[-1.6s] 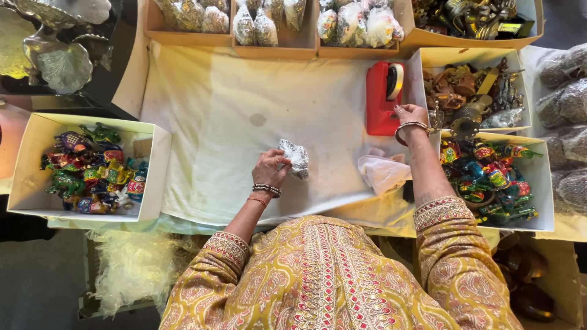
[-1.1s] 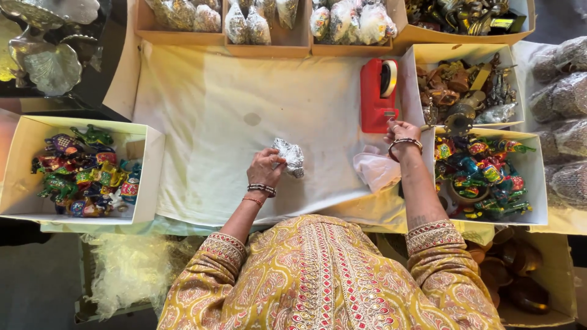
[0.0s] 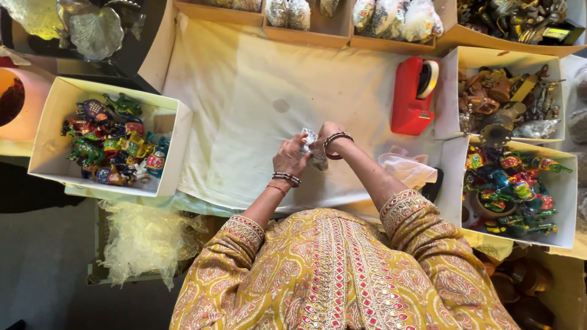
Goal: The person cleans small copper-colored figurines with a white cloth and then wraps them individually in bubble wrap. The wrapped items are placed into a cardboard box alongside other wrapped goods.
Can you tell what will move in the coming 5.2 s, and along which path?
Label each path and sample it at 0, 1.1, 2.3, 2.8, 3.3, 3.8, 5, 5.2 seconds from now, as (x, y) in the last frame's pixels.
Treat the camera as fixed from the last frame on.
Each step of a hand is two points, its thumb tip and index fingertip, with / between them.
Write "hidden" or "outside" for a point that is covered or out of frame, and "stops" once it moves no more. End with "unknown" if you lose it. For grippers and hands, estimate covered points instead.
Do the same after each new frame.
bubble-wrapped figurine: (313, 148) (315, 146) (280, 134) (286, 136) (287, 140) (296, 149) (338, 30) (342, 8)
left hand: (310, 155)/(305, 135) (313, 163)/(309, 144) (281, 134)/(276, 131) (290, 145)/(279, 134) (293, 154)/(280, 142) (298, 170)/(291, 143) (266, 132)/(260, 110) (266, 132)/(259, 110)
right hand: (312, 149)/(320, 144) (355, 152)/(353, 155) (361, 154)/(359, 157) (366, 152)/(364, 156) (365, 153)/(365, 156) (318, 163)/(325, 156) (340, 42)/(359, 34) (340, 18)/(362, 8)

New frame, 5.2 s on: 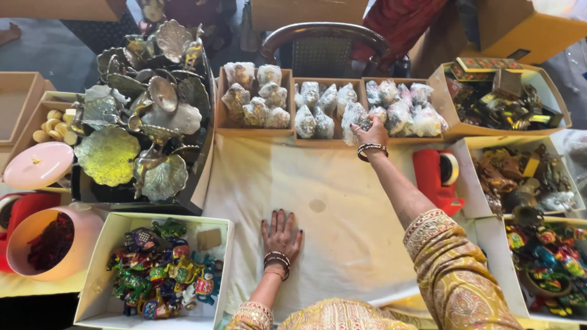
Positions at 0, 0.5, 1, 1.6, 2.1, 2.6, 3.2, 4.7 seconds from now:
bubble-wrapped figurine: (355, 122) (344, 117) stops
white cloth: (464, 265) (464, 265) (464, 265) (464, 265) (471, 270) (478, 274) (475, 261) (473, 265)
left hand: (300, 232)/(290, 212) (299, 233)/(291, 213) (299, 232)/(290, 212) (297, 233)/(289, 214) (297, 229)/(289, 211) (297, 231)/(289, 214) (303, 243)/(293, 225) (321, 266)/(311, 248)
right hand: (352, 126)/(368, 117) (337, 120)/(355, 111) (336, 127)/(352, 112) (383, 224)/(387, 211) (422, 266)/(437, 253) (423, 266)/(439, 255) (433, 264)/(439, 250) (526, 170)/(525, 163)

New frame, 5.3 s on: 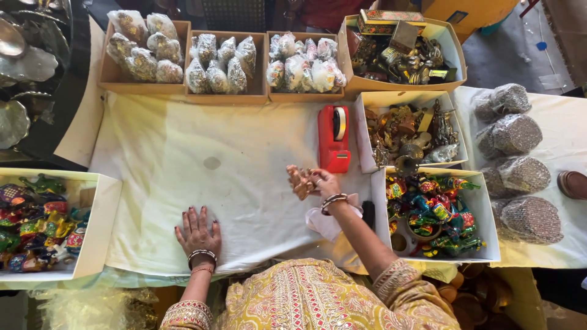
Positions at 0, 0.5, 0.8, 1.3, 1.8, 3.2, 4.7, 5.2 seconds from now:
copper figurine with square base: hidden hidden hidden hidden (383, 102) (236, 211) (302, 157) (298, 156)
left hand: (214, 224)/(203, 206) (214, 222)/(204, 205) (215, 221)/(205, 204) (217, 222)/(207, 205) (215, 222)/(205, 204) (249, 221)/(242, 204) (246, 216)/(243, 192) (263, 203)/(262, 180)
right hand: (314, 173)/(310, 171) (330, 167)/(326, 162) (390, 110)/(388, 107) (377, 114)/(382, 116) (402, 103)/(402, 100) (274, 214)/(286, 190) (306, 152)/(319, 140) (308, 237)/(318, 217)

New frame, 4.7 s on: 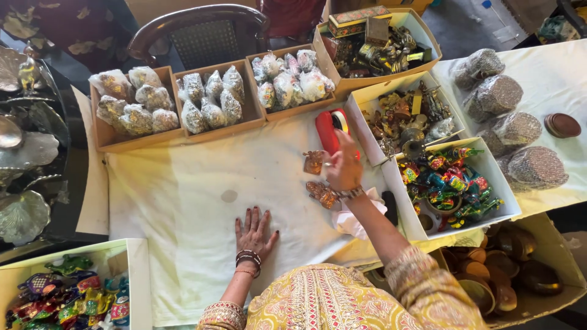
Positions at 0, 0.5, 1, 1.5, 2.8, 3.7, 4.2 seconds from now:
white cloth: (356, 218) (356, 212) (358, 204) (355, 203) (288, 218) (274, 212) (274, 230)
larger copper figurine: (322, 194) (322, 194) (314, 200) (279, 217) (274, 204) hidden hidden
left hand: (276, 233)/(266, 210) (288, 215)/(282, 194) (319, 211)/(318, 191) (284, 228)/(275, 213) (262, 201)/(280, 200) (264, 210)/(284, 202) (248, 211)/(279, 203)
right hand: (321, 155)/(331, 141) (340, 236)/(344, 214) (351, 216)/(347, 202) (360, 208)/(357, 200) (294, 222)/(286, 214) (280, 220)/(271, 204) (279, 243)/(266, 222)

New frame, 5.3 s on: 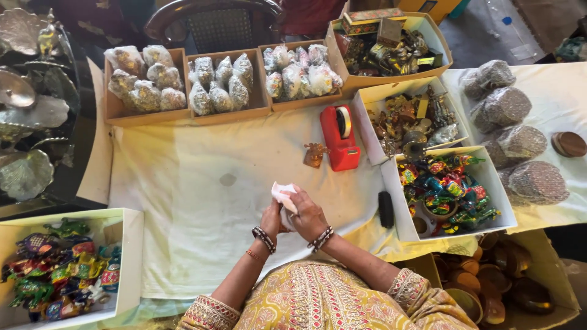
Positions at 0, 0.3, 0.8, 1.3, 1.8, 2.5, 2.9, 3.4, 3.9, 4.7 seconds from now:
white cloth: (285, 197) (311, 194) (296, 194) (289, 199) (308, 196) (299, 198) (311, 184) (278, 200) (309, 180) (293, 177)
larger copper figurine: hidden (296, 218) (304, 229) (282, 224) (290, 198) (285, 195) (298, 191) (289, 221) (299, 219) (297, 213)
left hand: (274, 195)/(289, 200) (290, 204)/(297, 207) (301, 204)/(304, 217) (273, 197)/(290, 206) (281, 184)/(293, 184) (273, 184)/(281, 185) (284, 183)/(299, 178) (285, 201)/(293, 187) (300, 204)/(307, 204) (293, 188)/(305, 197)
right hand: (289, 209)/(283, 191) (310, 192)/(306, 190) (301, 197)/(298, 188) (286, 212)/(288, 195) (308, 187)/(302, 181) (294, 192)/(289, 189) (310, 179)/(298, 186) (279, 208)/(280, 195) (313, 167)/(308, 180) (297, 163)/(297, 167)

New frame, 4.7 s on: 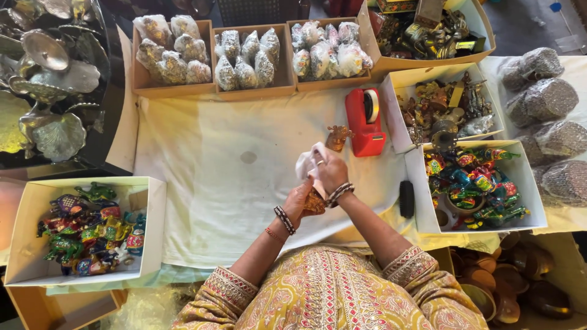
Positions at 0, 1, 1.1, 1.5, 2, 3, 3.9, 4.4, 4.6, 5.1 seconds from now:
white cloth: (310, 165) (330, 186) (323, 186) (328, 201) (314, 180) (321, 186) (309, 184) (325, 184) (312, 190) (296, 195)
larger copper figurine: (313, 202) (290, 183) (291, 183) (290, 187) (310, 202) (300, 179) (314, 213) (300, 189) (303, 181) (292, 179)
left hand: (310, 177)/(321, 187) (280, 175)/(288, 174) (281, 176)/(289, 176) (280, 176)/(289, 174) (300, 176)/(311, 191) (284, 166)/(302, 168) (313, 197)/(323, 200) (300, 184)/(305, 175) (303, 181)/(309, 182) (288, 176)/(302, 176)
right hand: (315, 152)/(314, 156) (328, 206)/(324, 186) (323, 218)/(320, 192) (332, 207)/(326, 198) (310, 165)/(311, 167) (316, 177)/(313, 171) (306, 170)/(303, 174) (333, 170)/(331, 171) (311, 182)/(318, 185) (295, 205)/(293, 187)

